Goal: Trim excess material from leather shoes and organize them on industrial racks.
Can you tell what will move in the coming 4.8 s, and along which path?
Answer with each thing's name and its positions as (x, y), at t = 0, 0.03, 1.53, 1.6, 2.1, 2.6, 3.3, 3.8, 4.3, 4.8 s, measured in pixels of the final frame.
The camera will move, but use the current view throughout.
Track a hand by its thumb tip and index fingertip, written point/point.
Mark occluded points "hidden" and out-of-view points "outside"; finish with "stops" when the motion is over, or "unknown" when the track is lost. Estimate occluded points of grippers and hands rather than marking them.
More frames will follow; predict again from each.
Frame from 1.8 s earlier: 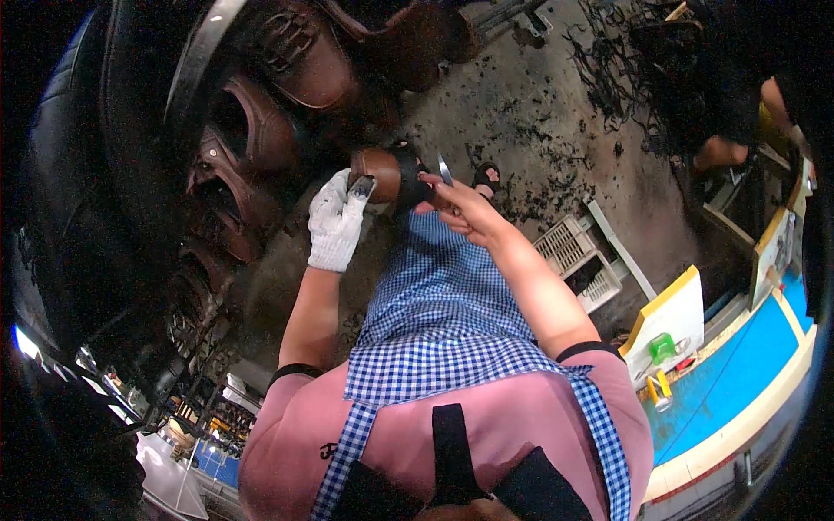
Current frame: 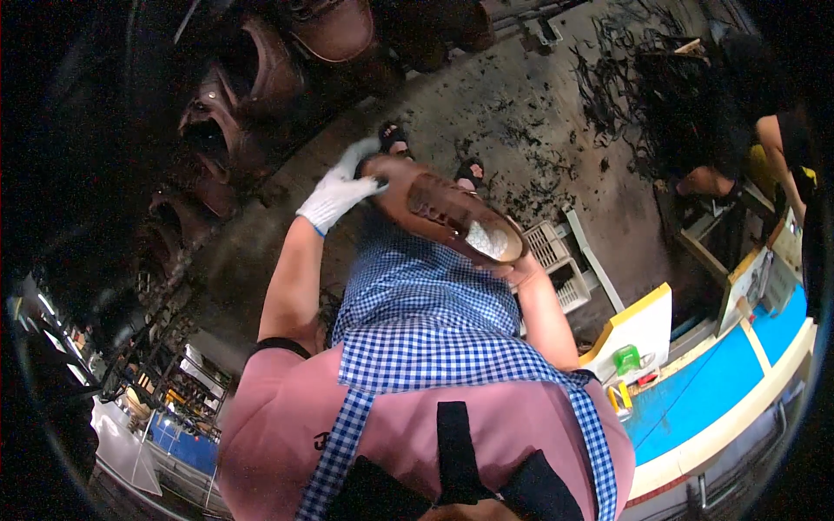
brown leather shoe: hidden hidden (330, 168) (359, 190) (462, 182) (507, 219) (424, 200) (313, 154) hidden hidden
brown leather shoe: hidden hidden hidden hidden hidden hidden hidden hidden (265, 185) (408, 213)
small trimming knife: hidden hidden (459, 201) (451, 198) hidden hidden hidden (394, 196) (448, 202) (474, 212)
left hand: (384, 184)/(376, 151) (373, 191)/(368, 163) (318, 182)/(308, 174) (337, 189)/(329, 183) (472, 279)/(479, 266) (460, 183)/(456, 127) (379, 182)/(375, 163) (296, 169)/(291, 172) (281, 187)/(273, 191) (384, 207)/(385, 197)
right hand: (505, 219)/(469, 227) (506, 210)/(470, 225) (456, 220)/(440, 222) (450, 221)/(434, 215) (513, 232)/(509, 208) (535, 277)/(521, 239) (481, 229)/(443, 243) (391, 214)/(392, 209) (445, 212)/(435, 219) (451, 228)/(445, 205)

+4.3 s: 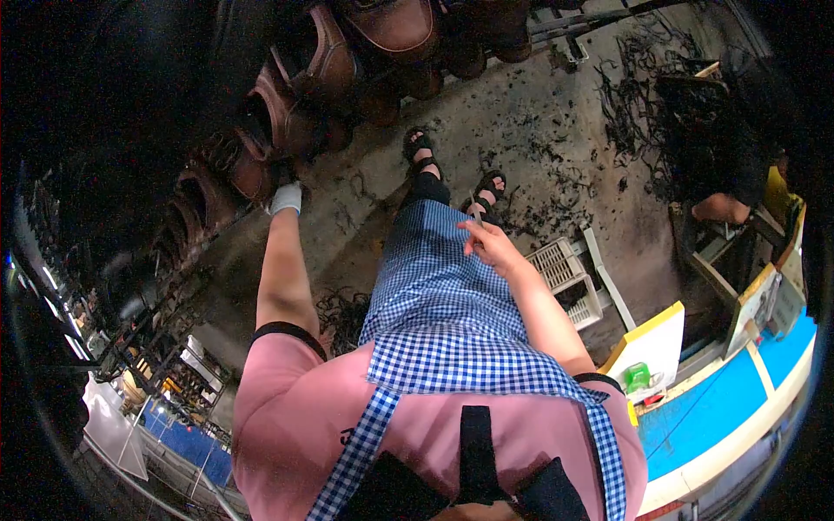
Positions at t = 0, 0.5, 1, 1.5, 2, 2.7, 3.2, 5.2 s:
brown leather shoe: (289, 176) (440, 215) (499, 204) (510, 200) (511, 203) (529, 225) (556, 249) hidden
small trimming knife: (476, 211) (505, 221) (521, 243) (584, 219) (610, 219) hidden hidden hidden
metal rack of brown and black shoes: (235, 104) (235, 104) (235, 104) (235, 104) (235, 104) (235, 104) (235, 104) (188, 109)
left hand: (305, 179)/(296, 182) (419, 206)/(419, 197) (495, 231)/(493, 212) (487, 198)/(484, 179) (466, 179)/(481, 168) (513, 223)/(506, 175) (546, 226)/(537, 149) (270, 238)/(260, 211)
right hand: (472, 220)/(461, 227) (481, 234)/(476, 212) (530, 238)/(536, 228) (559, 225)/(555, 216) (574, 222)/(582, 214) (571, 274)/(536, 260) (558, 291)/(538, 264) unknown

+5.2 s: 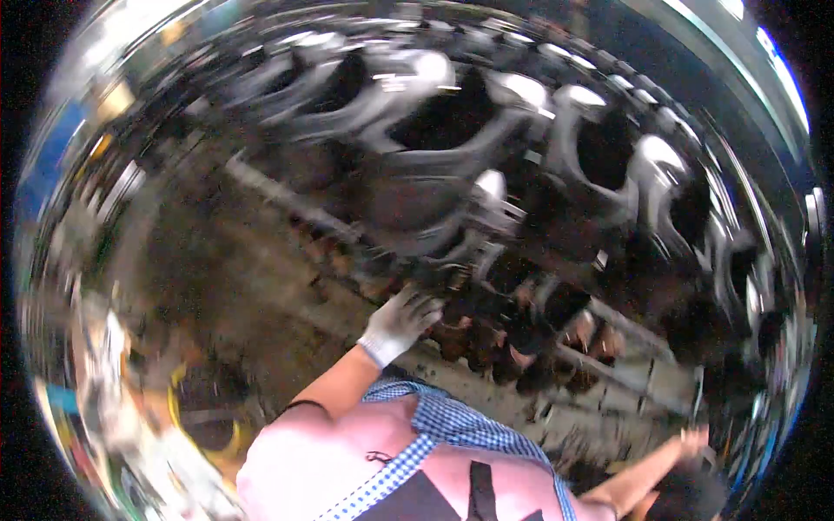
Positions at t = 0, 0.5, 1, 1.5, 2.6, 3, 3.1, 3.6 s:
metal rack of brown and black shoes: (489, 247) (461, 244) (392, 259) (272, 276) (156, 244) (129, 230) (122, 228) (98, 241)
left hand: (397, 304)/(409, 291) (373, 285)/(399, 268) (300, 296)/(320, 270) (190, 292)/(199, 272) (178, 311)/(161, 294) (158, 250)/(156, 252) (149, 249)/(148, 252) (112, 260)/(115, 263)
right hand: (697, 423)/(697, 417) (709, 375)/(709, 374) (695, 367)/(690, 365) (643, 347)/(626, 344) (230, 255)/(228, 267) (171, 198)/(178, 173) (160, 190)/(170, 170) (124, 203)/(132, 198)

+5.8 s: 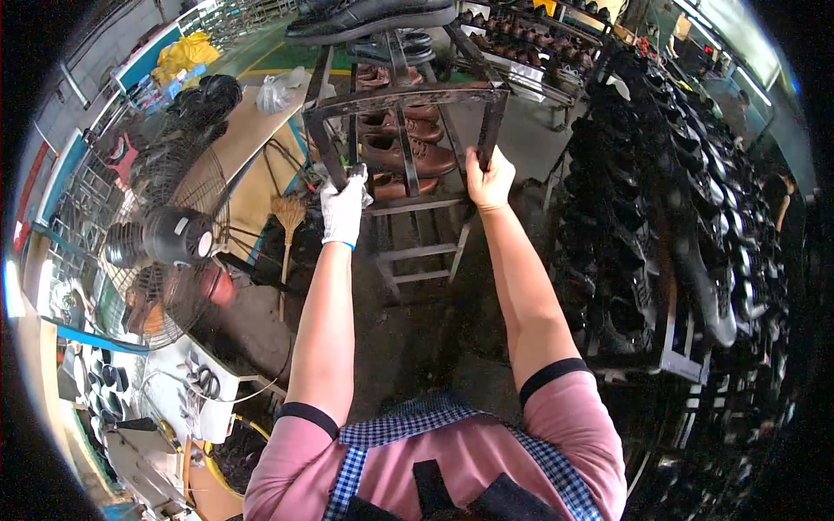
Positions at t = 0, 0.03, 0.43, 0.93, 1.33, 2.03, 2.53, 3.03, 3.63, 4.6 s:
metal rack of brown and black shoes: (404, 130) (407, 128) (416, 102) (402, 59) (394, 53) (389, 78) stops
left hand: (359, 167)/(358, 177) (364, 163)/(362, 173) (392, 120)/(388, 119) (406, 73)/(399, 74) (399, 57)/(391, 54) (406, 305)/(409, 301) (423, 318)/(427, 313) (420, 333)/(417, 332) (507, 439)/(509, 433) (505, 427)/(499, 420)
right hand: (466, 152)/(474, 152) (470, 147)/(477, 146) (477, 99)/(491, 112) (477, 60)/(482, 66) (475, 123)/(481, 127) (464, 335)/(463, 335) (461, 394)/(460, 396) (452, 422)/(453, 426) (443, 506)/(441, 508) (532, 487)/(534, 486)

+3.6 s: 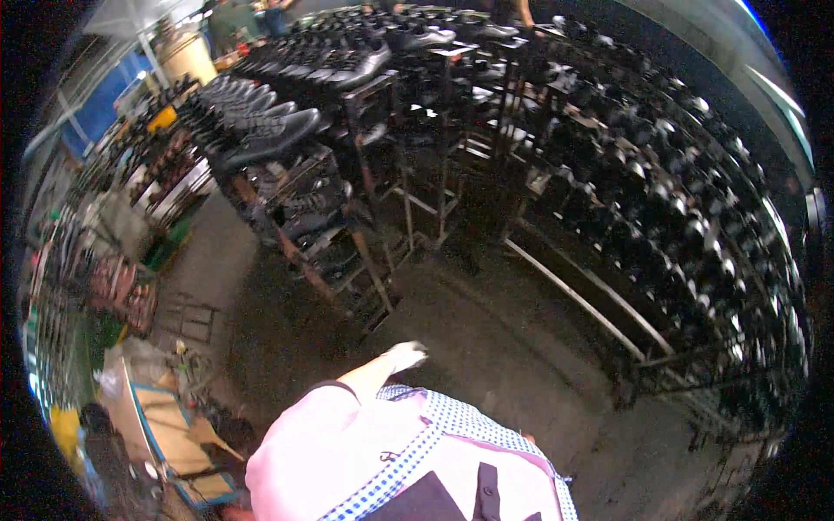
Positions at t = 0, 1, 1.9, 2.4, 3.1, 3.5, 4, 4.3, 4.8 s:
left hand: (420, 357)/(420, 352) (419, 351)/(414, 354) (479, 381)/(471, 382) (480, 389)/(475, 392) (527, 373)/(524, 367) (635, 378)/(631, 379) (686, 380)/(685, 382) (706, 405)/(705, 405) (699, 424)/(696, 424)
right hand: (505, 430)/(511, 431) (525, 337)/(527, 333) (567, 332)/(567, 330) (583, 404)/(583, 403) (615, 420)/(614, 418) (616, 462)/(611, 466) (593, 484)/(590, 484) (632, 477)/(627, 477) (642, 485)/(632, 489)

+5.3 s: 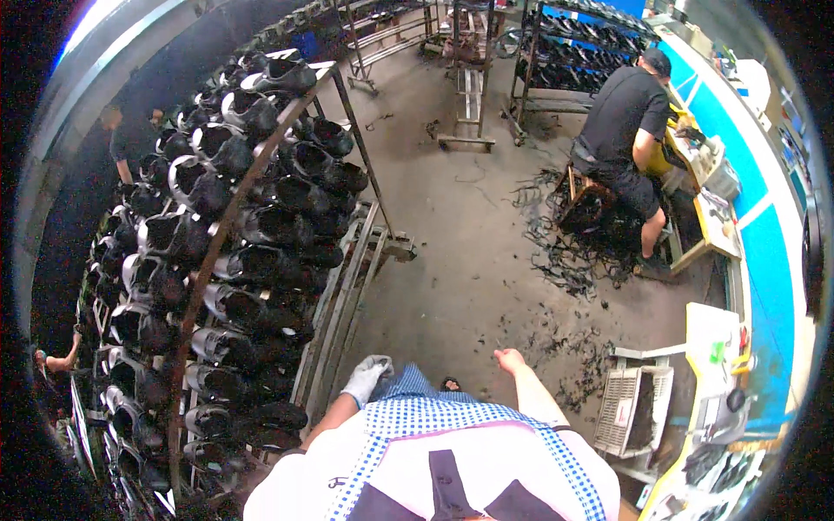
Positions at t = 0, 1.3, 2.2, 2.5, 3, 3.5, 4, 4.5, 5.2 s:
metal rack of black shoes: (248, 274) (260, 281) (286, 294) (294, 298) (303, 288) (300, 263) (330, 203) (354, 182) (336, 121)
left hand: (385, 362)/(388, 362) (335, 334)/(333, 329) (309, 387)/(300, 393) (322, 383)/(322, 394) (344, 331)/(357, 331) (395, 246)/(393, 244) (396, 377)/(395, 376) (426, 313)/(406, 309) (381, 172)/(359, 163)
right hand: (494, 352)/(498, 360) (350, 116)/(344, 103) (374, 109)/(376, 108) (374, 98)/(380, 96) (377, 75)/(376, 71) (407, 102)/(408, 108) (369, 224)/(356, 239) (389, 211)/(380, 224) (433, 159)/(428, 168)

